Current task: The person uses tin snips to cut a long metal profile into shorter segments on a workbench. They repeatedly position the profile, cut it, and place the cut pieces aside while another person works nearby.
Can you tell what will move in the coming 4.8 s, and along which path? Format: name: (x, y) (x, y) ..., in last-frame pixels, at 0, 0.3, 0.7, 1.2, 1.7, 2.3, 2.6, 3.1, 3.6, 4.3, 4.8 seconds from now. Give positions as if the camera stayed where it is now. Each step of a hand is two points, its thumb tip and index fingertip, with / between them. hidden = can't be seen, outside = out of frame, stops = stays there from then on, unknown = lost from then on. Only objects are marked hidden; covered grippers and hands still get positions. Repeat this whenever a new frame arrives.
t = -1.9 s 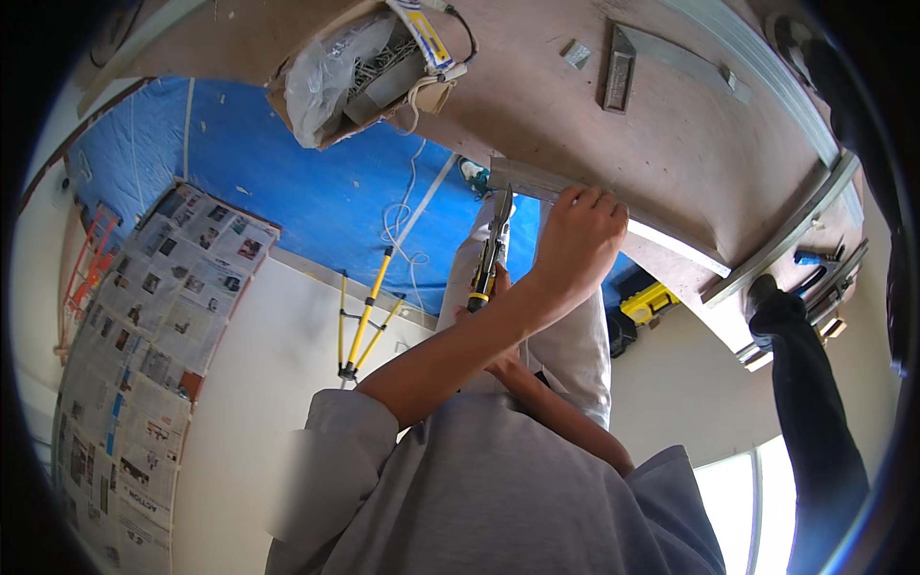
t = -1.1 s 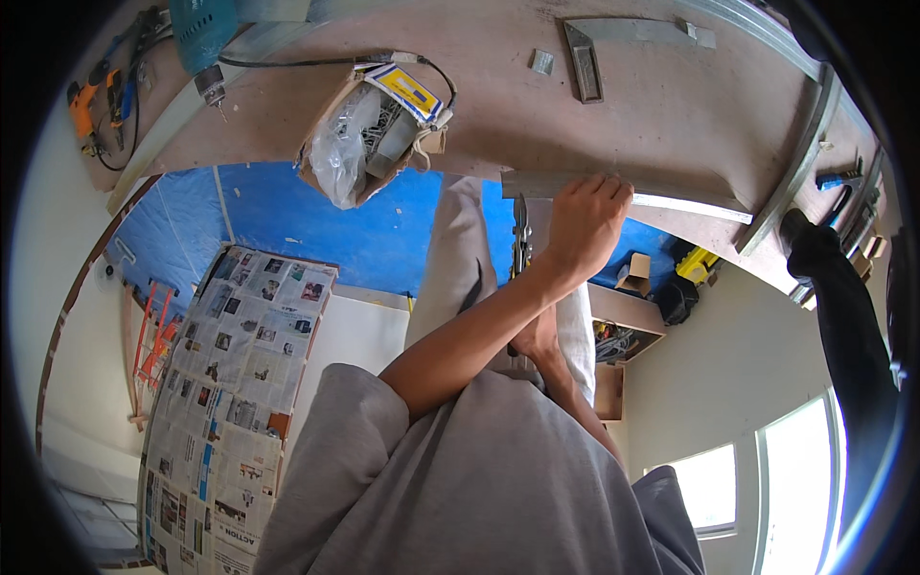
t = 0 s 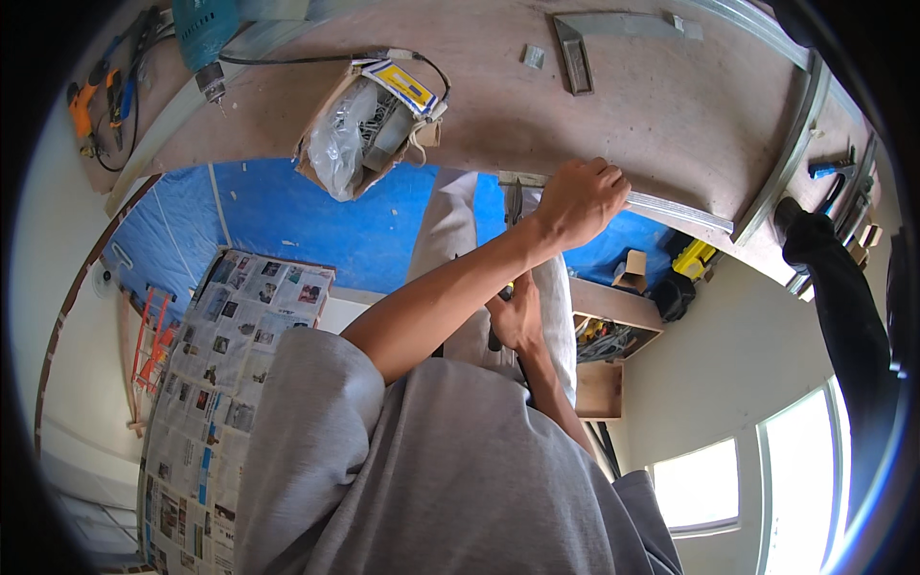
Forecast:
short galvanized metal channel profile: (618, 197) (615, 171) (616, 168) (618, 170) (609, 190) (618, 168) stops
yellow and black tin snips: (509, 266) (503, 259) (502, 222) (499, 218) (494, 217) (490, 263) (492, 255) (503, 211) stops
left hand: (623, 208)/(611, 197) (619, 188)/(603, 178) (618, 181)/(607, 165) (621, 184)/(616, 162) (621, 198)/(599, 174) (623, 171)/(626, 163) stops
right hand: (479, 283)/(503, 249) (479, 278)/(503, 240) (476, 280)/(484, 257) (468, 275)/(485, 247) (467, 269)/(474, 245) (468, 268)/(487, 233) (465, 273)/(490, 238) (482, 273)/(485, 251) (479, 281)/(486, 258) (485, 273)/(483, 256) (478, 275)/(479, 257)

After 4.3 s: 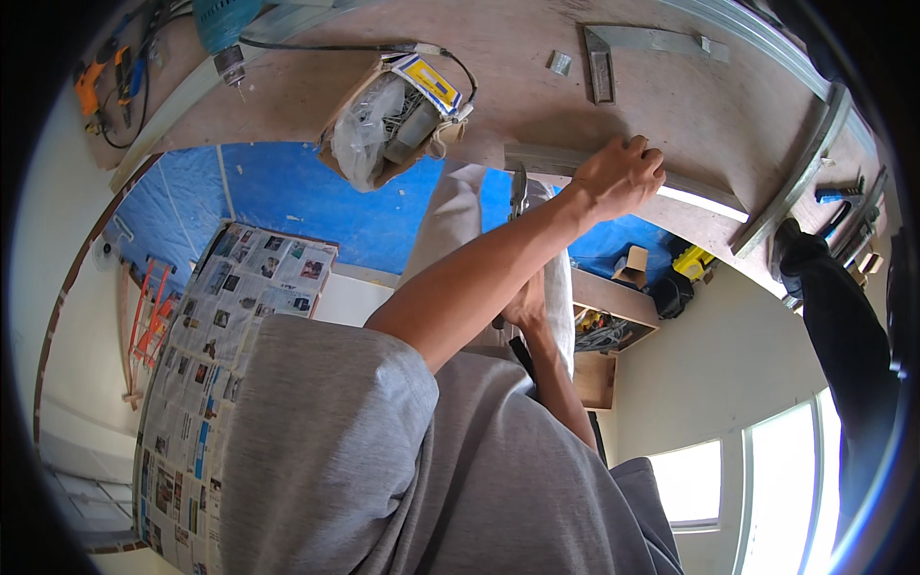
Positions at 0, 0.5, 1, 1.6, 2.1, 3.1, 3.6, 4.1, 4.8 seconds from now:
yellow and black tin snips: (517, 208) (515, 210) (514, 211) (508, 198) (514, 196) (511, 203) (510, 201) (508, 190) (516, 145)
left hand: (641, 183)/(640, 174) (641, 181)/(641, 173) (637, 184)/(636, 176) (632, 180)/(634, 173) (635, 174)/(634, 168) (637, 176)/(636, 170) (636, 175)/(636, 168) (660, 193)/(631, 166) (671, 170)/(648, 138)
right hand: (493, 265)/(492, 248) (487, 266)/(488, 248) (490, 268)/(491, 250) (489, 257)/(504, 230) (492, 260)/(495, 242) (485, 261)/(490, 237) (468, 271)/(469, 248) (476, 263)/(488, 229) (464, 219)/(473, 188)

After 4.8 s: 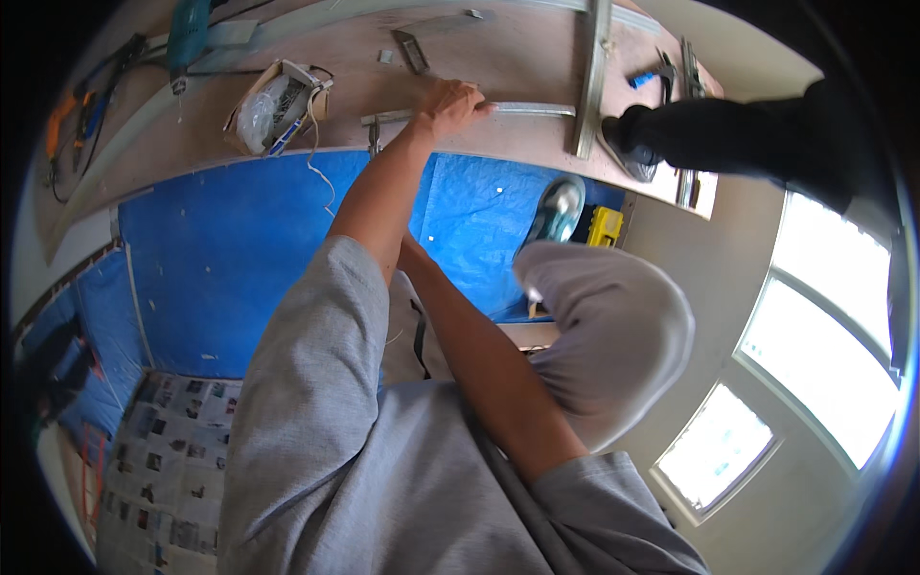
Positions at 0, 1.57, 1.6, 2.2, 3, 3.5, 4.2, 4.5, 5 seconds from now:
short galvanized metal channel profile: (469, 109) (443, 112) (443, 112) (443, 112) (443, 112) (443, 112) (443, 112) (455, 99) (417, 124)
yellow and black tin snips: (374, 144) (385, 187) (385, 186) (382, 180) (382, 181) (383, 180) (384, 198) (392, 238) (406, 253)
left hand: (496, 110)/(472, 105) (387, 223)/(389, 212) (386, 224)/(389, 214) (415, 265)/(396, 217) (415, 252)/(401, 223) (417, 242)/(397, 222) (360, 214)/(332, 192) (412, 114)/(409, 87) (391, 165)/(384, 162)
right hand: (346, 217)/(350, 203) (380, 229)/(381, 231) (380, 230)/(382, 232) (372, 213)/(381, 230) (372, 214)/(385, 226) (373, 216)/(387, 226) (372, 229)/(378, 237) (376, 265)/(378, 275) (392, 283)/(400, 294)

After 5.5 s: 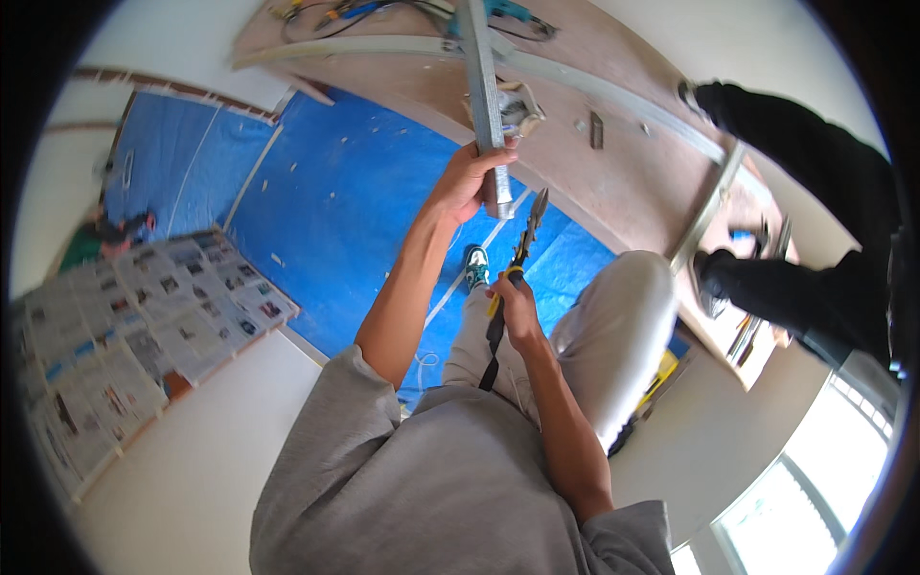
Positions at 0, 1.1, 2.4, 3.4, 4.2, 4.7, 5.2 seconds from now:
short galvanized metal channel profile: (483, 93) outside outside outside outside outside outside
yellow and black tin snips: (519, 259) (604, 398) (588, 443) (581, 430) (581, 435) (577, 422) (571, 426)
left hand: (509, 144)/(512, 147) (522, 465)/(487, 419) (508, 526)/(477, 502) (486, 511)/(460, 488) (484, 503)/(458, 485) (504, 493)/(484, 476) (504, 457)/(494, 449)
right hand: (495, 280)/(491, 285) (599, 449)/(596, 396) (590, 483)/(584, 437) (587, 477)/(585, 422) (589, 479)/(581, 427) (582, 468)/(577, 428) (573, 466)/(568, 436)

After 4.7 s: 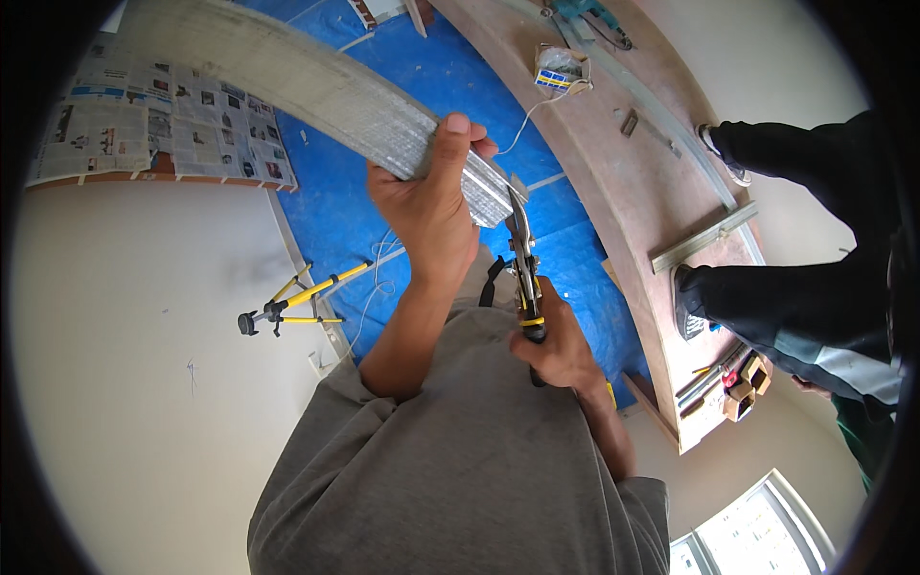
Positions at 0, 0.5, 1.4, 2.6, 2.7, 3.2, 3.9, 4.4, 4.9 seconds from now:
short galvanized metal channel profile: (338, 96) (356, 97) (377, 111) (348, 102) (342, 100) (343, 94) (348, 92) (348, 82) (368, 68)
yellow and black tin snips: (526, 276) (517, 286) (515, 299) (508, 304) (507, 299) (503, 300) (504, 309) (506, 302) (503, 287)
left hand: (461, 117)/(445, 120) (469, 126)/(460, 134) (464, 135)/(460, 145) (455, 133)/(454, 146) (456, 130)/(450, 141) (443, 115)/(436, 122) (450, 119)/(441, 124) (458, 111)/(449, 122) (472, 106)/(435, 103)
right hand: (513, 338)/(522, 290) (501, 338)/(509, 300) (503, 353)/(510, 322) (486, 352)/(492, 326) (486, 345)/(493, 325) (486, 364)/(489, 325) (485, 369)/(489, 333) (488, 356)/(493, 311) (494, 343)/(500, 325)

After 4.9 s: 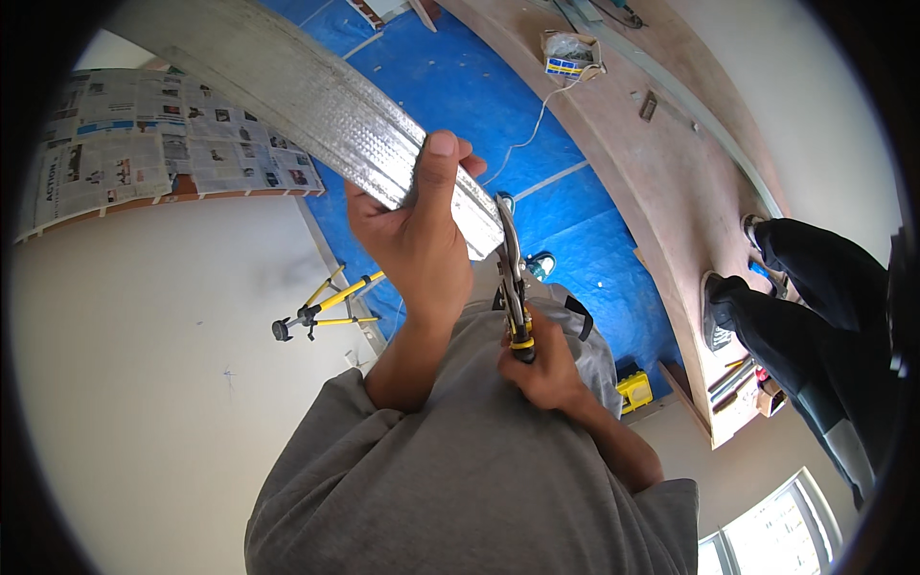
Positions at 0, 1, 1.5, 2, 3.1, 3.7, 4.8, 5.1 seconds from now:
short galvanized metal channel profile: (328, 111) outside outside outside outside outside outside (648, 5)
yellow and black tin snips: (515, 298) (603, 180) (648, 167) (658, 110) stops
left hand: (440, 133)/(408, 131) outside outside outside outside outside outside (544, 51)/(557, 35)
right hand: (505, 356)/(512, 337) (587, 215)/(602, 192) (626, 161)/(650, 194) (618, 23)/(615, 28) outside outside (612, 31)/(624, 33) outside

